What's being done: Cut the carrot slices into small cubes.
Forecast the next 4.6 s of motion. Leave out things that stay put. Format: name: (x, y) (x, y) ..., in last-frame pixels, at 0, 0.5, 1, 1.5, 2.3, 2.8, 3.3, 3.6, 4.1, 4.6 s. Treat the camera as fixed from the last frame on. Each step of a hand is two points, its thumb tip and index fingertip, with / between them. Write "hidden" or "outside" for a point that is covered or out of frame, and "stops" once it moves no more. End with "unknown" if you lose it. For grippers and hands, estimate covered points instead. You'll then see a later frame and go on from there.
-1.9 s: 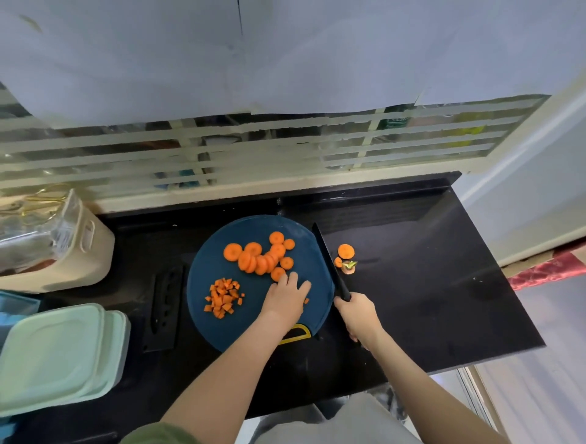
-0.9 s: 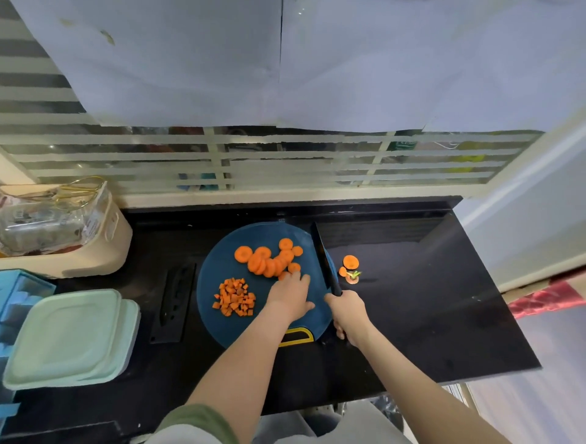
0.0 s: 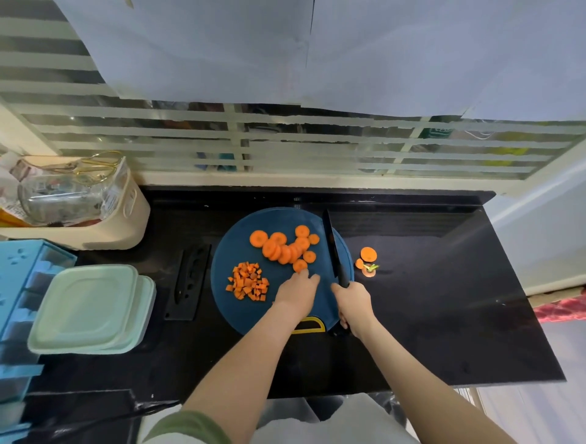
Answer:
black kitchen knife: (335, 254) (338, 255) (338, 257) (345, 253) (349, 270) (343, 265) (344, 263) (341, 265) (340, 264) (345, 262)
stack of carrot slices: (271, 249) (271, 249) (271, 249) (272, 245) (333, 276) (331, 272) stops
left hand: (304, 289)/(310, 278) (272, 267)/(266, 255) (271, 250)/(267, 245) (273, 242)/(266, 238) (324, 274)/(315, 258) (327, 270)/(324, 270) (330, 275)/(314, 264) (327, 272)/(323, 271) (323, 266)/(323, 273) (326, 264)/(326, 272)
right hand: (334, 285)/(333, 294) (336, 285)/(333, 291) (337, 286)/(335, 294) (342, 282)/(339, 291) (348, 305)/(350, 315) (341, 298)/(339, 306) (340, 298)/(336, 302) (339, 301)/(342, 304) (338, 298)/(335, 304) (341, 297)/(337, 301)

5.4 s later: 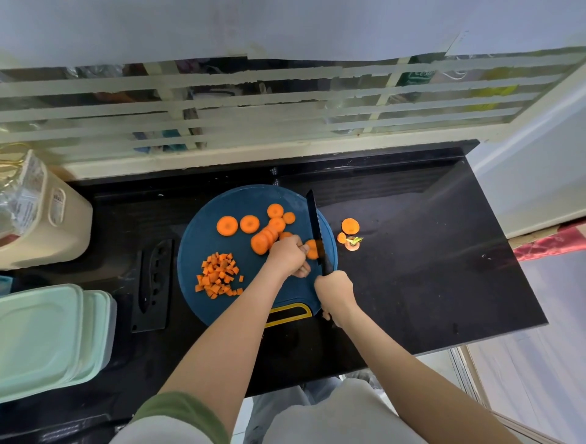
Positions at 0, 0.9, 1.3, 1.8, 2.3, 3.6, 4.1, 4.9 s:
left hand: (305, 244)/(305, 252) (305, 246)/(306, 252) (304, 244)/(304, 253) (305, 245)/(306, 251) (302, 248)/(305, 254) (304, 245)/(304, 249) (301, 248)/(304, 256) (298, 210)/(320, 225)
right hand: (321, 278)/(325, 282) (319, 280)/(320, 282) (319, 272)/(317, 275) (317, 280)/(319, 282) (316, 279)/(315, 280) (317, 278)/(322, 280) (314, 278)/(317, 281) (319, 280)/(339, 293)

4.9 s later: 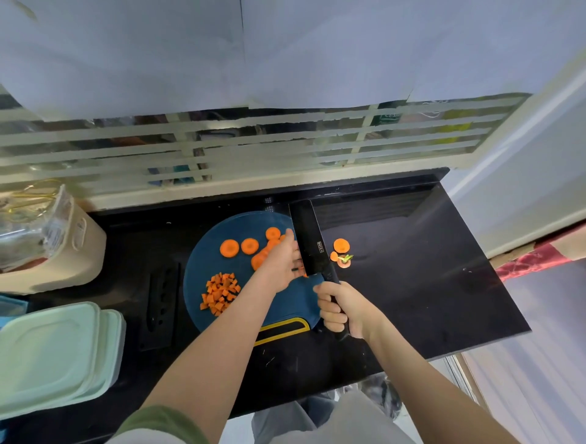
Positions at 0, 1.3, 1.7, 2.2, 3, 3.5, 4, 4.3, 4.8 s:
black kitchen knife: (313, 247) (322, 247) (328, 253) (325, 248) (322, 244) (328, 246) (334, 249) (334, 251) (330, 253)
stack of carrot slices: hidden (306, 265) (309, 263) (308, 264) (308, 262) (307, 263) (311, 263) (317, 260) (318, 272)
left hand: (292, 230)/(313, 243) (288, 282)/(289, 271) (291, 256)/(293, 257) (281, 230)/(306, 249) (279, 229)/(314, 249) (295, 268)/(302, 265) (310, 268)/(301, 271) (330, 260)/(300, 247) (316, 276)/(319, 254)
right hand: (314, 291)/(332, 301) (318, 285)/(333, 298) (331, 292)/(347, 304) (328, 291)/(346, 301) (327, 283)/(343, 295) (328, 283)/(343, 295) (336, 287)/(350, 297) (345, 284)/(346, 289) (345, 283)/(345, 289)

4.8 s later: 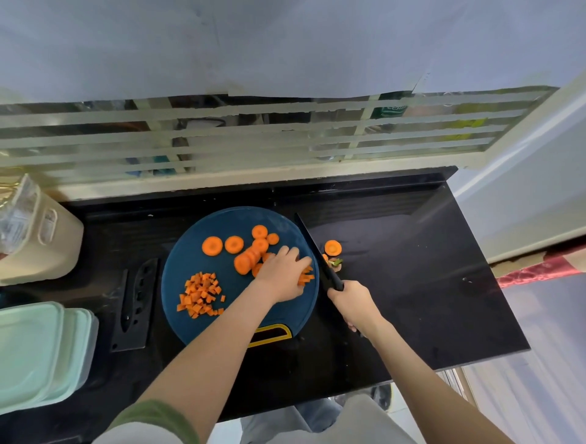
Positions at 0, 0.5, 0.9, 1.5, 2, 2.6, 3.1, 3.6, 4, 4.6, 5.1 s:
black kitchen knife: (318, 256) (312, 264) (306, 264) (312, 258) (317, 255) (313, 253) (309, 255) (312, 254) (309, 258) (309, 264) (307, 267)
stack of carrot slices: (305, 276) (297, 277) stops
left hand: (302, 280)/(307, 256) (281, 270)/(289, 259) (283, 270)/(276, 260) (288, 251)/(292, 244) (302, 259)/(303, 251) (292, 250)/(287, 249) (284, 254)/(289, 251) (294, 240)/(290, 240) (285, 254)/(291, 248) (262, 272)/(262, 258) (283, 284)/(283, 265)
right hand: (332, 290)/(331, 296) (322, 300)/(321, 305) (315, 300)/(315, 307) (320, 294)/(318, 300) (321, 289)/(321, 297) (317, 288)/(318, 295) (316, 289)/(316, 295) (319, 288)/(322, 297) (316, 293)/(319, 301) (315, 298)/(319, 307) (312, 303)/(315, 311)

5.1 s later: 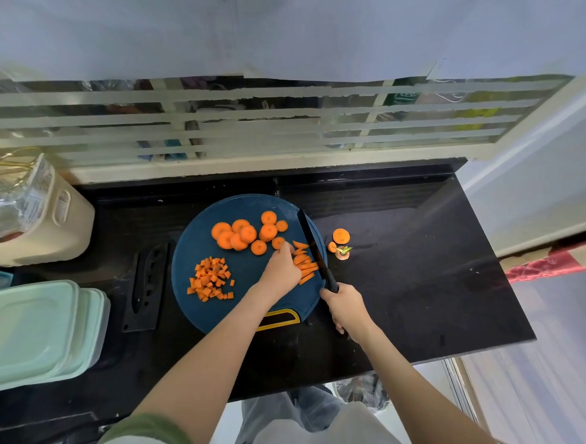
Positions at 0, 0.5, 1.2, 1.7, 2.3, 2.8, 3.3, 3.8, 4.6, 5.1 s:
black kitchen knife: (317, 255) (317, 254) (318, 256) (320, 253) (320, 257) (315, 253) (315, 259) (318, 262) (335, 249) (339, 248)
left hand: (292, 270)/(292, 252) (285, 259)/(296, 243) (309, 280)/(297, 240) (306, 273)/(297, 240) (307, 273)/(301, 237) (307, 274)/(300, 237) (306, 273)/(300, 237) (306, 275)/(300, 237) (313, 263)/(319, 251) (318, 250)/(323, 244)
right hand: (321, 290)/(324, 298) (321, 288)/(323, 296) (324, 293)/(326, 301) (323, 288)/(323, 296) (324, 293)/(324, 300) (320, 288)/(320, 294) (317, 298)/(314, 306) (320, 304)/(317, 311) (333, 292)/(331, 299) (337, 291)/(340, 298)

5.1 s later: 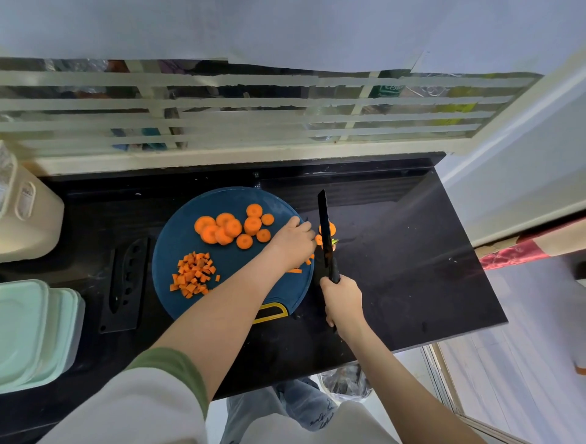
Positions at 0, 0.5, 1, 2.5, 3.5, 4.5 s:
black kitchen knife: (327, 240) (327, 236) (311, 246) (313, 242) (304, 249) (298, 257)
stack of carrot slices: (303, 261) (299, 263) (294, 260) (291, 257) (293, 262) (290, 258)
left hand: (306, 242)/(310, 236) (307, 247)/(307, 238) (295, 255)/(293, 241) (284, 288)/(286, 277) (297, 273)/(292, 227) (294, 273)/(283, 235)
right hand: (325, 282)/(329, 289) (324, 275)/(326, 283) (312, 281)/(311, 290) (314, 277)/(313, 286) (302, 287)/(302, 294) (302, 299)/(303, 304)

